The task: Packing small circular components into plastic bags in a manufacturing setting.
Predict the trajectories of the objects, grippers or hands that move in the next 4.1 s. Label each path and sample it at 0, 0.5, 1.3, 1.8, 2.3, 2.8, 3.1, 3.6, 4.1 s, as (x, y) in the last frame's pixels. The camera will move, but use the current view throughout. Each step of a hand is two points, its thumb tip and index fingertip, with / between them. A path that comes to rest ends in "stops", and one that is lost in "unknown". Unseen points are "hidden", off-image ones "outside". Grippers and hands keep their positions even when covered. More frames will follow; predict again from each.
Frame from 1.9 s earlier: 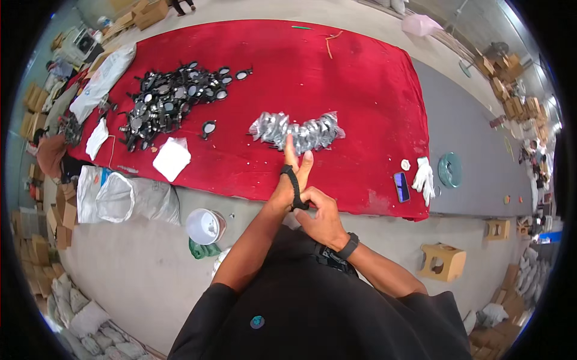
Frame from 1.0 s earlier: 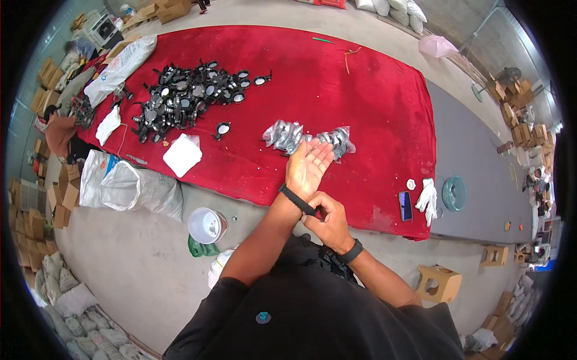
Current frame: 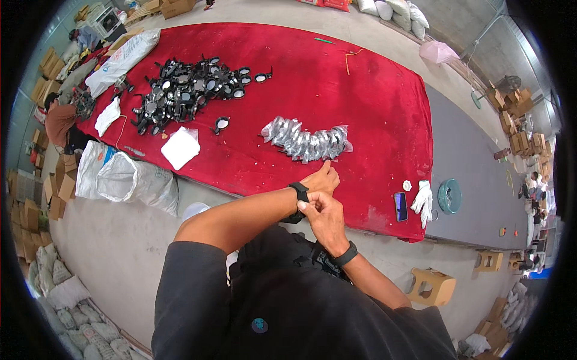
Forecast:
left hand: (330, 189)/(332, 179) (312, 157)/(314, 160) (362, 232)/(358, 232) (284, 217)/(284, 198) (232, 313)/(227, 314) (236, 291)/(235, 292) (224, 272)/(224, 275) (198, 236)/(199, 241) (225, 256)/(220, 252)
right hand: (301, 204)/(303, 203) (337, 184)/(333, 177) (371, 158)/(364, 157) (354, 185)/(353, 185) (340, 266)/(344, 272) (326, 237)/(330, 234) (318, 240)/(322, 236) (285, 216)/(289, 214) (271, 203)/(273, 200)

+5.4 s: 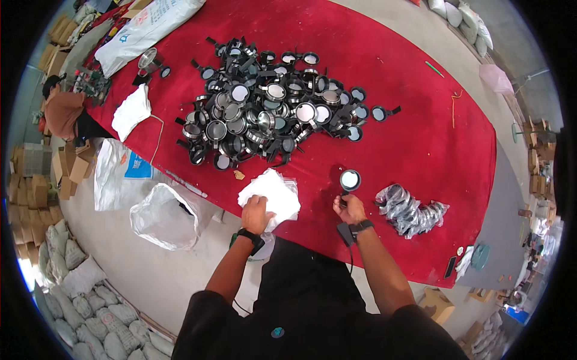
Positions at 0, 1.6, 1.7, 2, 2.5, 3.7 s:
round metal component with black handle: (350, 180) (356, 204) (357, 204) (357, 206) hidden (380, 228)
clear plastic bag: (283, 189) (328, 198) (327, 198) (333, 197) (373, 225) (351, 232)
white stack of plastic bags: (270, 198) (295, 226) (295, 226) (291, 227) (271, 200) (284, 191)
left hand: (273, 213)/(266, 201) (310, 227)/(300, 226) (309, 227)/(299, 226) (286, 214)/(278, 216) (262, 205)/(255, 198) (344, 229)/(341, 231)
right hand: (343, 196)/(341, 194) (334, 213)/(331, 214) (335, 213)/(332, 215) (348, 211)/(345, 210) (377, 229)/(380, 226) (357, 235)/(353, 236)

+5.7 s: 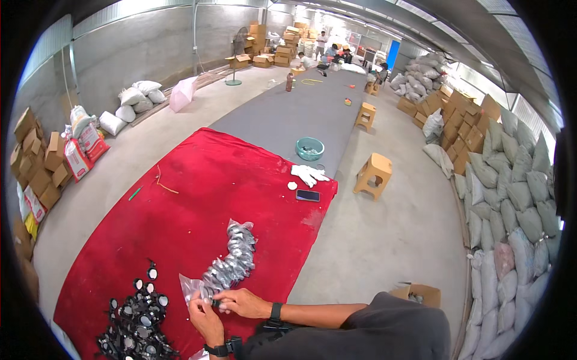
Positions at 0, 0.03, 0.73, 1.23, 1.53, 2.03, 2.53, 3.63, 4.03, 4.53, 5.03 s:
round metal component with black handle: (213, 301) (212, 303) (207, 298) (183, 305) (184, 301) (214, 285) (222, 271) stops
round metal component with black handle: (152, 274) (152, 274) (152, 274) (152, 274) (152, 274) (152, 274) (152, 274) (222, 306) (243, 336) (230, 337) (236, 327)
clear plastic bag: (193, 289) (191, 292) (193, 288) (187, 305) (188, 301) (214, 285) (223, 272) stops
row of bagged components: (233, 262) (233, 262) (233, 262) (233, 262) (233, 262) (236, 260) (238, 245) stops
left hand: (204, 301)/(204, 305) (202, 302)/(201, 306) (204, 305)/(202, 307) (205, 315)/(196, 313) (206, 308)/(196, 306) (224, 294)/(215, 291) (229, 275)/(221, 276) (229, 310)/(217, 304) (246, 338)/(244, 335) (209, 359)/outside (199, 359)/(197, 358)
right hand: (223, 304)/(215, 298) (223, 307)/(214, 302) (215, 302)/(209, 293) (208, 312)/(199, 305) (220, 312)/(207, 304) (249, 273)/(258, 254) (250, 258)/(258, 243) (227, 301)/(218, 300) (254, 323)/(241, 326) (247, 336)/(239, 331) (251, 337)/(251, 331)

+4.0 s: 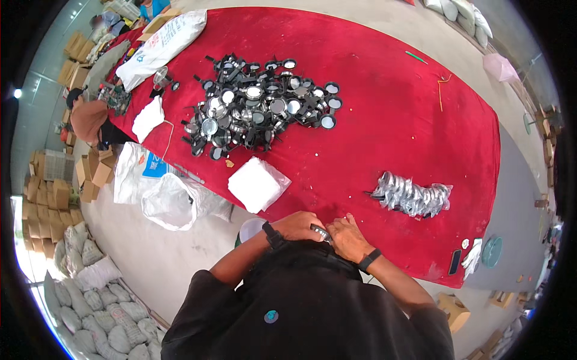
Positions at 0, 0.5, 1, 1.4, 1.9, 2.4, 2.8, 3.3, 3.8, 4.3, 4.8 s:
round metal component with black handle: (319, 232) (317, 218) (331, 223) (345, 205) (334, 166) (360, 163) (381, 187) (357, 168) (351, 195) (327, 201) (338, 189)
clear plastic bag: (273, 183) (273, 183) (277, 185) (280, 164) (290, 153) (314, 170) (316, 169) (319, 184) (320, 183) (338, 186) (339, 182)
left hand: (319, 239)/(321, 232) (273, 187)/(270, 179) (266, 170)/(268, 167) (268, 165)/(267, 162) (271, 148)/(284, 131) (286, 164)/(286, 168) (291, 167)/(284, 170) (308, 185)/(301, 188) (304, 168)/(298, 171) (323, 199)/(322, 196) (334, 223)/(335, 217)
right hand: (336, 241)/(331, 226) (321, 238)/(325, 227) (320, 241)/(326, 238) (328, 222)/(332, 217) (318, 185)/(318, 172) (331, 180)/(338, 167) (356, 194)/(364, 187) (322, 182)/(332, 177) (340, 220)/(346, 204) (322, 221)/(346, 188) (328, 206)/(347, 188)

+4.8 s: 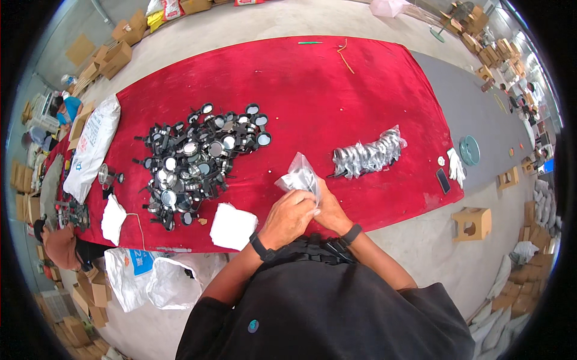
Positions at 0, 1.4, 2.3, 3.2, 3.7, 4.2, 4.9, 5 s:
round metal component with black handle: (302, 184) (333, 167) stops
round metal component with black handle: (263, 139) (263, 139) (306, 180) (303, 194) (287, 190) (244, 174) (253, 169) (258, 167)
clear plastic bag: (299, 178) (332, 167) stops
clear plastic bag: hidden hidden hidden (228, 219) (205, 218) (215, 206) (230, 202) (232, 200)
left hand: (315, 211)/(313, 207) (303, 160)/(302, 154) (294, 179)/(303, 181) (230, 228)/(229, 231) (221, 227)/(219, 230) (217, 219)/(213, 221) (208, 213)/(206, 215) (208, 211)/(206, 213)
right hand: (302, 203)/(309, 180) (346, 205)/(345, 194) (311, 210)/(307, 205) (307, 213)/(310, 224) (291, 211)/(295, 221) (240, 207)/(242, 199) (245, 196)/(248, 195) (248, 193)/(253, 194)

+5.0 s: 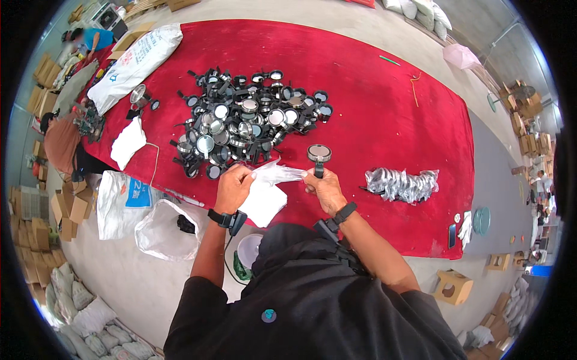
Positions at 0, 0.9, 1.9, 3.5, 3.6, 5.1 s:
round metal component with black handle: (319, 153) (354, 156) (346, 201) (372, 179) stops
round metal component with black handle: hidden hidden hidden (307, 99) (304, 101) (377, 206)
clear plastic bag: (279, 174) (318, 178) (349, 183) (372, 179) stops
left hand: (254, 175)/(250, 176) (301, 178)/(303, 170) (349, 203)/(348, 203) (310, 112)/(309, 102) (306, 112)/(305, 102) (305, 205)/(303, 194)
right hand: (303, 174)/(307, 176) (340, 174)/(338, 182) (336, 204)/(341, 209) (367, 235)/(366, 232) (367, 234)/(365, 231) (369, 220)/(362, 224)

